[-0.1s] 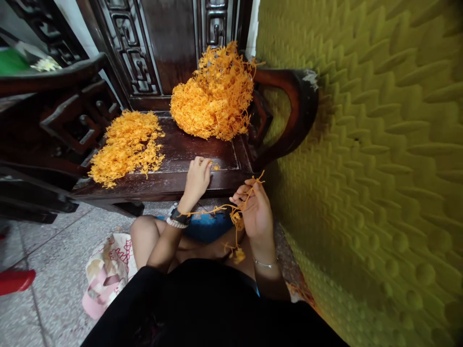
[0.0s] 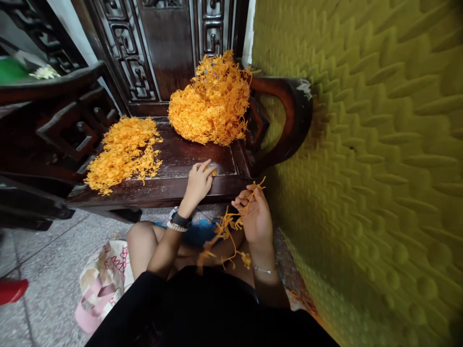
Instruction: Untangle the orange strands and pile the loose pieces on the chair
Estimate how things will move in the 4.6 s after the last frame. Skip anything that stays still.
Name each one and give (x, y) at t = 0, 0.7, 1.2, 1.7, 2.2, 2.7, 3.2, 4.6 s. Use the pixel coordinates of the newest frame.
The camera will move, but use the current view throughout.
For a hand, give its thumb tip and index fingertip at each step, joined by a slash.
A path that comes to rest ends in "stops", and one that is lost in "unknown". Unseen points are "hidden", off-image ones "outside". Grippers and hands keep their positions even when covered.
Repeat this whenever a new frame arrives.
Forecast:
long branching orange strand: (233, 224) (224, 189) (223, 209) (234, 221) (241, 198) (241, 198) (240, 218) (229, 253)
small orange sprig: hidden hidden hidden (190, 209) (198, 184) (203, 166) stops
left hand: (210, 172)/(217, 167) (213, 195)/(222, 193) (206, 207)/(213, 220) (193, 204)/(194, 227) (203, 177)/(208, 176) (209, 183)/(209, 179) (237, 237)/(234, 242) (216, 264)/(203, 284)
right hand: (256, 186)/(250, 187) (241, 166)/(228, 164) (224, 199)/(216, 205) (247, 188)/(238, 199) (257, 188)/(250, 186) (263, 184)/(256, 176) (268, 175)/(270, 175) (263, 215)/(254, 230)

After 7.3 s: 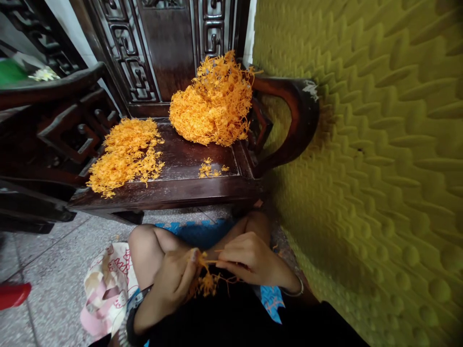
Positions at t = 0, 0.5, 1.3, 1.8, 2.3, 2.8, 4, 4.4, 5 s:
long branching orange strand: (208, 273) (238, 220) (241, 208) (220, 229) (219, 232) (213, 244) (243, 217) (238, 228) (233, 229)
small orange sprig: (200, 258) (177, 191) (191, 176) (191, 176) (191, 176) (191, 176) hidden hidden hidden
small orange sprig: hidden hidden hidden hidden hidden hidden (221, 193) (213, 203) (198, 208)
left hand: (185, 248)/(182, 271) (179, 191)/(183, 192) (214, 191)/(210, 177) (219, 219)/(230, 211) (202, 224)/(204, 231) (183, 211)/(186, 224) (181, 176)/(194, 167) (201, 198)/(205, 212) unknown
right hand: (222, 267)/(229, 273) (258, 218)/(255, 228) (256, 215)/(249, 219) (220, 228)/(216, 233) (216, 234)/(217, 247) (213, 252)/(221, 272) (261, 222)/(250, 243) (261, 233)/(257, 261) (260, 213)/(265, 242)

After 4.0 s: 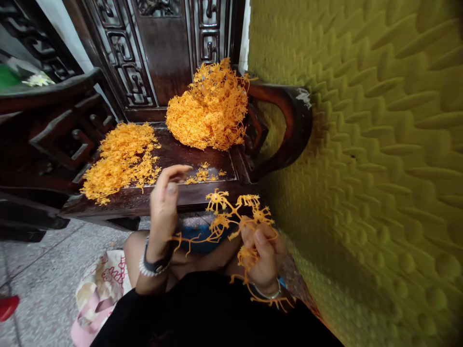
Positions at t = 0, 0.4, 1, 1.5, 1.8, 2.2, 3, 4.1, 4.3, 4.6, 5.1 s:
long branching orange strand: (239, 224) (233, 238) (228, 237) (243, 229) (251, 224) (247, 219) (243, 240) (265, 221) (242, 242) (232, 247) (230, 256)
small orange sprig: (216, 200) (207, 213) (192, 216) (179, 185) (175, 175) (191, 179) (189, 184) hidden hidden hidden hidden
small orange sprig: hidden hidden hidden hidden hidden (229, 208) (216, 254) (191, 177) stops
left hand: (176, 182)/(189, 173) (194, 209)/(200, 221) unknown
right hand: (256, 230)/(246, 250) (256, 243)/(253, 270) (255, 221)/(260, 249) unknown

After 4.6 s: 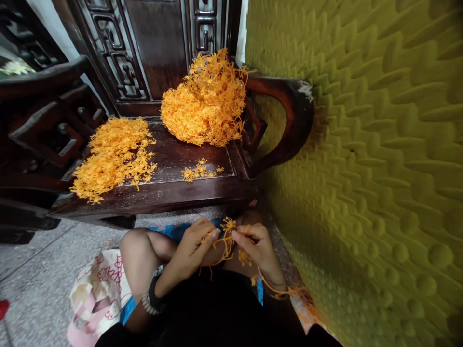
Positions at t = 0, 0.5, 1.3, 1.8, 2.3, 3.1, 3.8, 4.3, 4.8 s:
long branching orange strand: (233, 243) (231, 252) (276, 232) (252, 228) (249, 227) (232, 234) (242, 218) (245, 224) (234, 230)
small orange sprig: hidden hidden hidden (257, 212) (252, 210) (217, 201) (195, 173) (191, 179) (191, 179)
small orange sprig: hidden hidden hidden hidden hidden hidden (244, 208) (237, 209) (214, 220)
left hand: (217, 232)/(212, 249) (203, 245)/(195, 267) (198, 178)/(203, 173) (222, 191)/(226, 191) (212, 210)/(216, 216) (211, 185)/(204, 199) (192, 167)/(194, 170) (234, 203)/(231, 210) (211, 208)/(203, 228)
right hand: (230, 230)/(243, 249) (237, 234)/(246, 257) (296, 221)/(293, 245) (259, 218)/(255, 237) (254, 216)/(256, 237) (229, 227)/(243, 247) (251, 201)/(244, 205) (246, 204)/(242, 208) (238, 211)/(230, 218)

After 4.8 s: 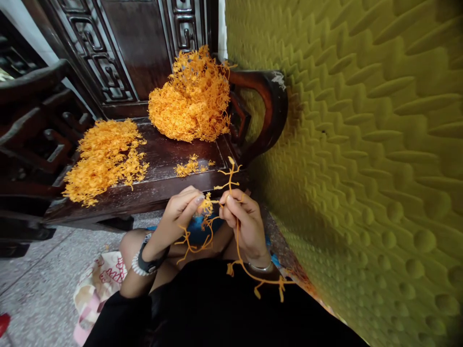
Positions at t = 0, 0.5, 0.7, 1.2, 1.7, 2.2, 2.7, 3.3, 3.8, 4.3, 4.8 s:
long branching orange strand: (226, 212) (212, 215) (205, 208) (210, 210) (242, 203) (243, 199) (243, 208) (250, 211) (263, 219) hidden hidden
small orange sprig: (206, 204) (188, 192) (188, 167) (202, 166) (178, 151) (186, 167) (185, 168) stops
left hand: (203, 194)/(197, 214) (186, 179)/(187, 196) (185, 156)/(189, 170) (202, 155)/(201, 169) (172, 149)/(171, 163) (189, 166)/(189, 175) (184, 170)/(188, 167) (182, 170)/(185, 165) (176, 171)/(185, 166) (183, 170)/(182, 166) (185, 172)/(183, 166)
right hand: (228, 194)/(221, 202) (209, 193)/(203, 202) (202, 182)/(196, 190) (215, 180)/(209, 192) (257, 179)/(248, 190) (264, 170)/(257, 178) (262, 172)/(255, 180) (267, 174)/(260, 181) (277, 200)/(272, 213) unknown

